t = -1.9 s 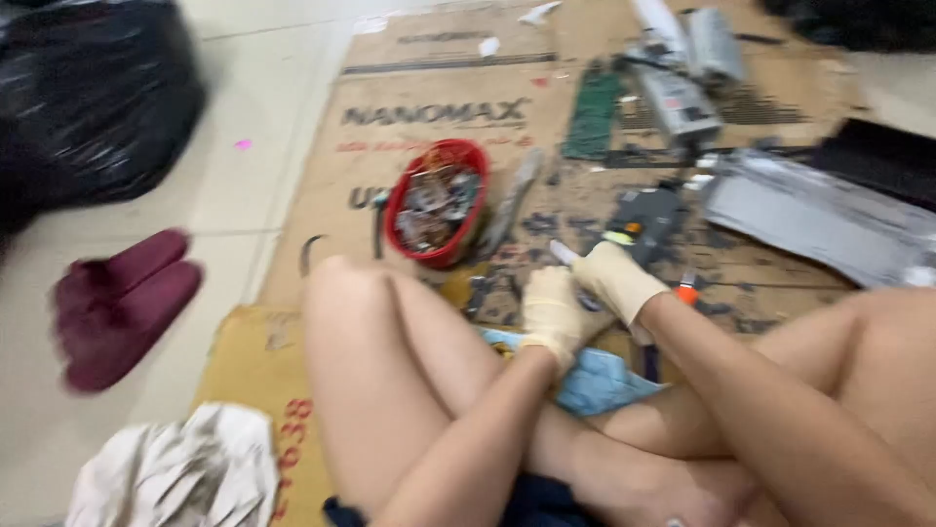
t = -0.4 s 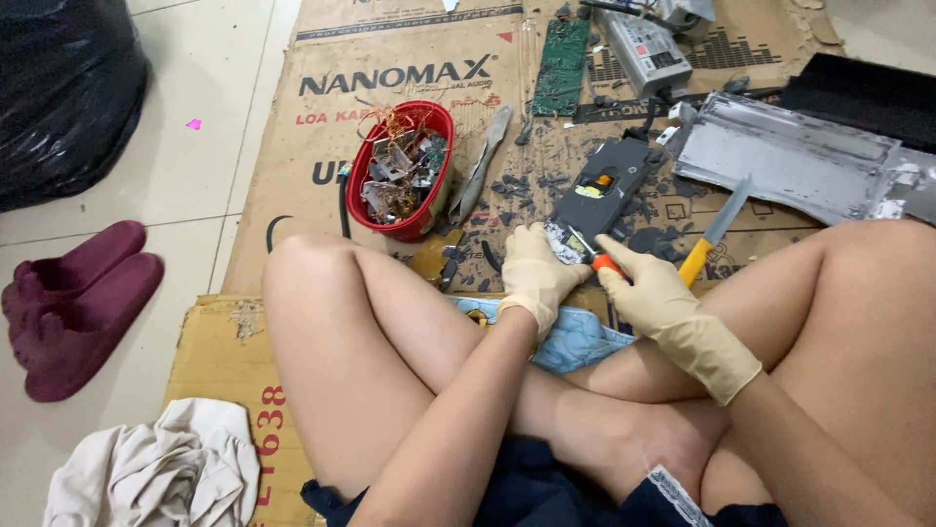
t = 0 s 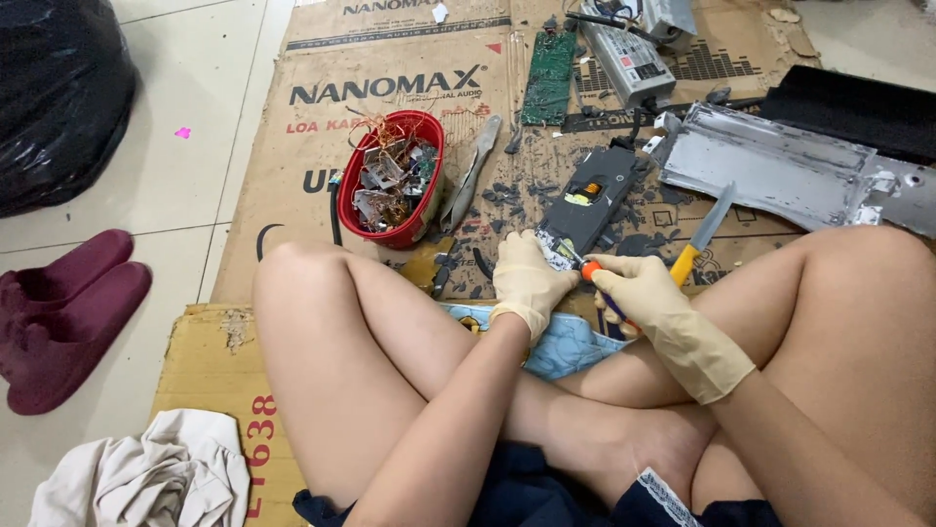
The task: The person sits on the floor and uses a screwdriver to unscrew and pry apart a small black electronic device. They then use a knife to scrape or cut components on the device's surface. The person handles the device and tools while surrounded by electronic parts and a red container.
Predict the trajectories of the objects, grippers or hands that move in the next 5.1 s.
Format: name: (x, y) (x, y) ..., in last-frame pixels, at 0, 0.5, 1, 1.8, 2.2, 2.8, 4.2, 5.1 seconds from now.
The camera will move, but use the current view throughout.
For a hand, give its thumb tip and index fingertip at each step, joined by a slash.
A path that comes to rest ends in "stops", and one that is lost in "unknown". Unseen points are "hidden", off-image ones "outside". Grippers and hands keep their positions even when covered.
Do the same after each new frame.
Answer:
orange and blue screwdriver: (594, 274) (596, 272) (574, 263) (608, 266) (607, 265) (597, 282) (607, 266) (582, 270)
left hand: (574, 279)/(536, 247) (573, 279)/(536, 248) (570, 274)/(534, 252) (558, 235)/(539, 225) (542, 229)/(542, 245) (551, 251)/(525, 247) (569, 279)/(538, 251) (570, 278)/(537, 250)
right hand: (593, 275)/(592, 258) (598, 263)/(591, 259) (574, 263)/(574, 265) (608, 262)/(608, 247) (603, 257)/(604, 245) (596, 276)/(594, 261) (604, 250)/(597, 248) (583, 281)/(573, 259)

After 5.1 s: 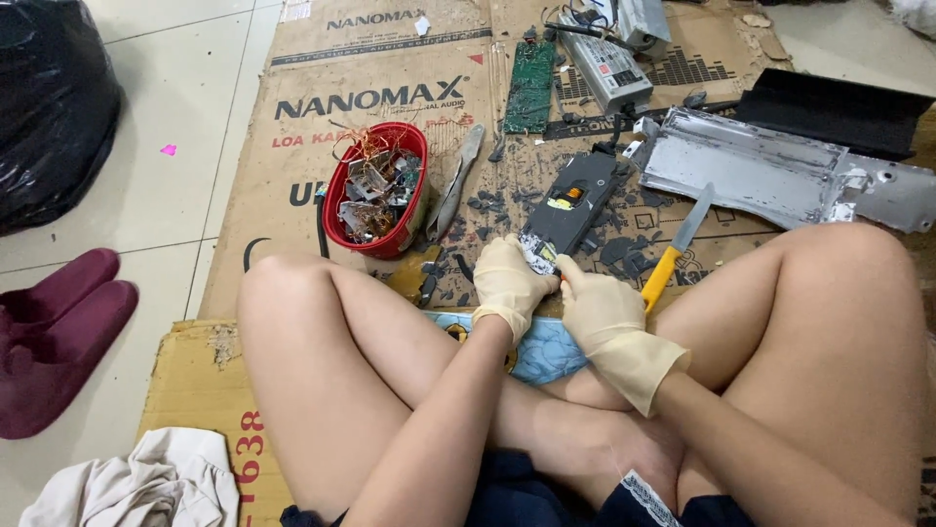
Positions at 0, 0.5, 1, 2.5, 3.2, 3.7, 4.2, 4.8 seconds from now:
left hand: (555, 282)/(521, 255) (554, 285)/(517, 250) (556, 282)/(520, 249) (550, 234)/(542, 224) (572, 295)/(505, 239) (556, 283)/(520, 256) stops
right hand: (567, 285)/(557, 263) (581, 272)/(575, 259) (572, 280)/(565, 258) (569, 280)/(564, 260) (579, 270)/(573, 258) (579, 263)/(572, 253) (578, 268)/(571, 260) (568, 268)/(559, 260)

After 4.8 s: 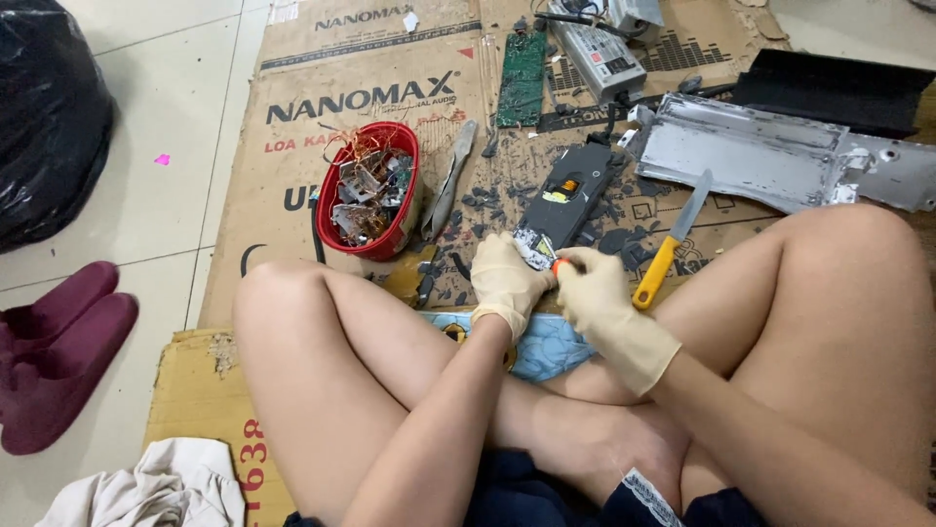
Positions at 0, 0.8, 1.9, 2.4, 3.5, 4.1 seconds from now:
orange and blue screwdriver: (560, 268) (565, 275) (557, 267) (556, 272) (570, 252) (602, 249)
right hand: (565, 264)/(557, 256) (570, 266)/(562, 259) (557, 261)/(550, 253) (558, 259)/(551, 255) (574, 248)/(570, 239) (600, 242)/(595, 229)

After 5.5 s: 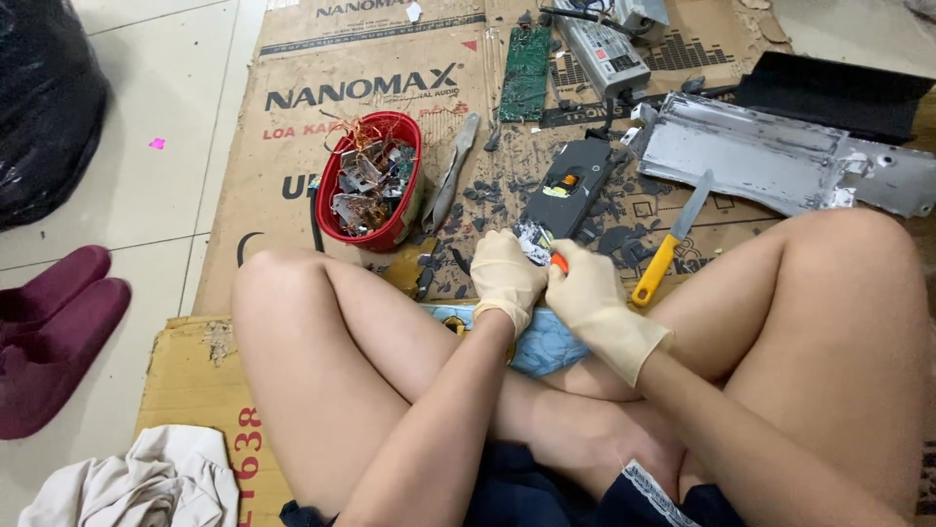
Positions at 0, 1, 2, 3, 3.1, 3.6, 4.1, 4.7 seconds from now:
orange and blue screwdriver: (560, 263) (565, 257) (584, 241) (581, 241) stops
left hand: (552, 267)/(513, 247) (556, 272)/(516, 248) (530, 217)/(520, 233) (504, 209)/(497, 204) (511, 213)/(505, 209) (500, 211)/(504, 211) (511, 216)/(516, 218) (509, 218)/(516, 225)
right hand: (558, 264)/(549, 245) (566, 250)/(562, 239) (584, 243)/(582, 223) (581, 244)/(580, 224) stops

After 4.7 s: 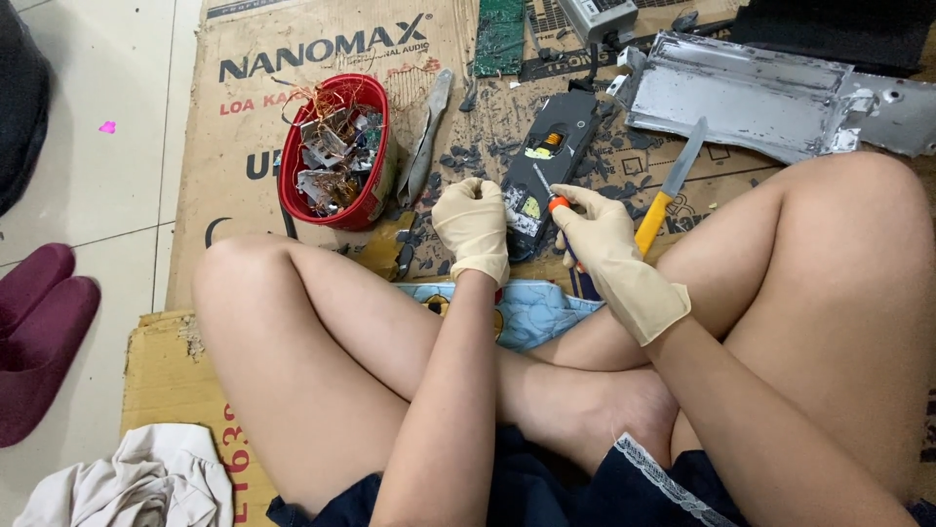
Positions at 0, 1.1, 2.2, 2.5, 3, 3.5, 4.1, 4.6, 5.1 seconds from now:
orange and blue screwdriver: (560, 208) (559, 239) (535, 221) (526, 208) (588, 214) (579, 214) (587, 216) (575, 256) (576, 256)
left hand: (488, 186)/(496, 192) (545, 231)/(487, 202) (531, 243)/(494, 221) (525, 240)/(494, 221) (530, 209)/(500, 196) (502, 178)/(504, 188) (509, 179)/(512, 184) (524, 239)/(483, 206) (542, 235)/(500, 212)
right hand: (560, 209)/(557, 190) (551, 234)/(554, 224) (533, 210)/(530, 200) (524, 208)/(525, 198) (588, 209)/(586, 191) (581, 210)/(578, 193) (586, 208)/(582, 192) (575, 249)/(573, 235) (574, 250)/(571, 236)

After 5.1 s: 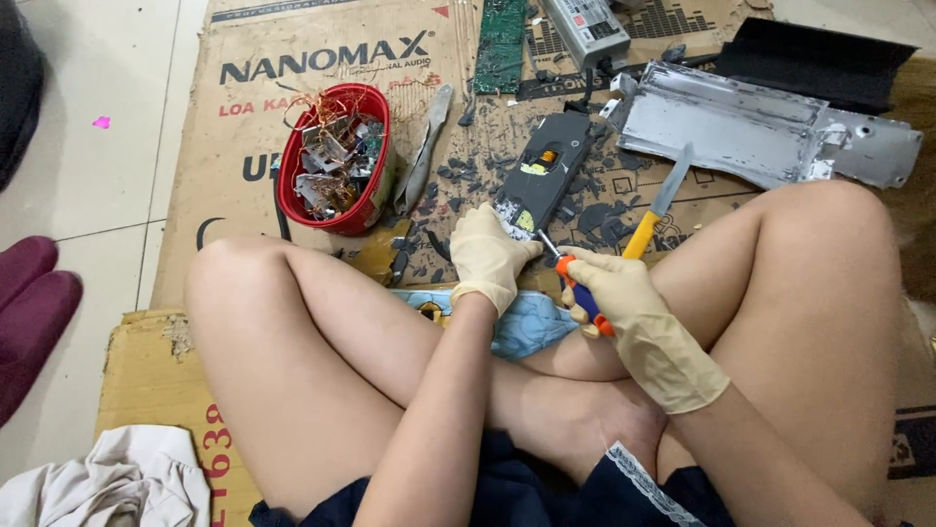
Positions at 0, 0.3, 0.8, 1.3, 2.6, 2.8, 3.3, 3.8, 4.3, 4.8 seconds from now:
orange and blue screwdriver: (569, 269) (567, 265) (553, 266) (572, 252) (555, 257) (555, 255) (556, 256) (555, 254) (551, 259) (568, 254)
left hand: (536, 249)/(496, 224) (534, 252)/(498, 228) (530, 248)/(495, 218) (535, 248)/(497, 218) (543, 217)/(529, 221) (541, 213)/(527, 221) (537, 211)/(527, 218) (536, 214)/(525, 218) (506, 180)/(506, 185) (513, 238)/(449, 170)
right hand: (568, 264)/(565, 250) (567, 258)/(565, 247) (555, 257)/(555, 245) (567, 237)/(559, 243) (557, 258)/(558, 243) (552, 256)/(555, 243) (556, 257)/(557, 243) (553, 257)/(554, 243) (550, 260)/(550, 244) (572, 248)/(569, 235)

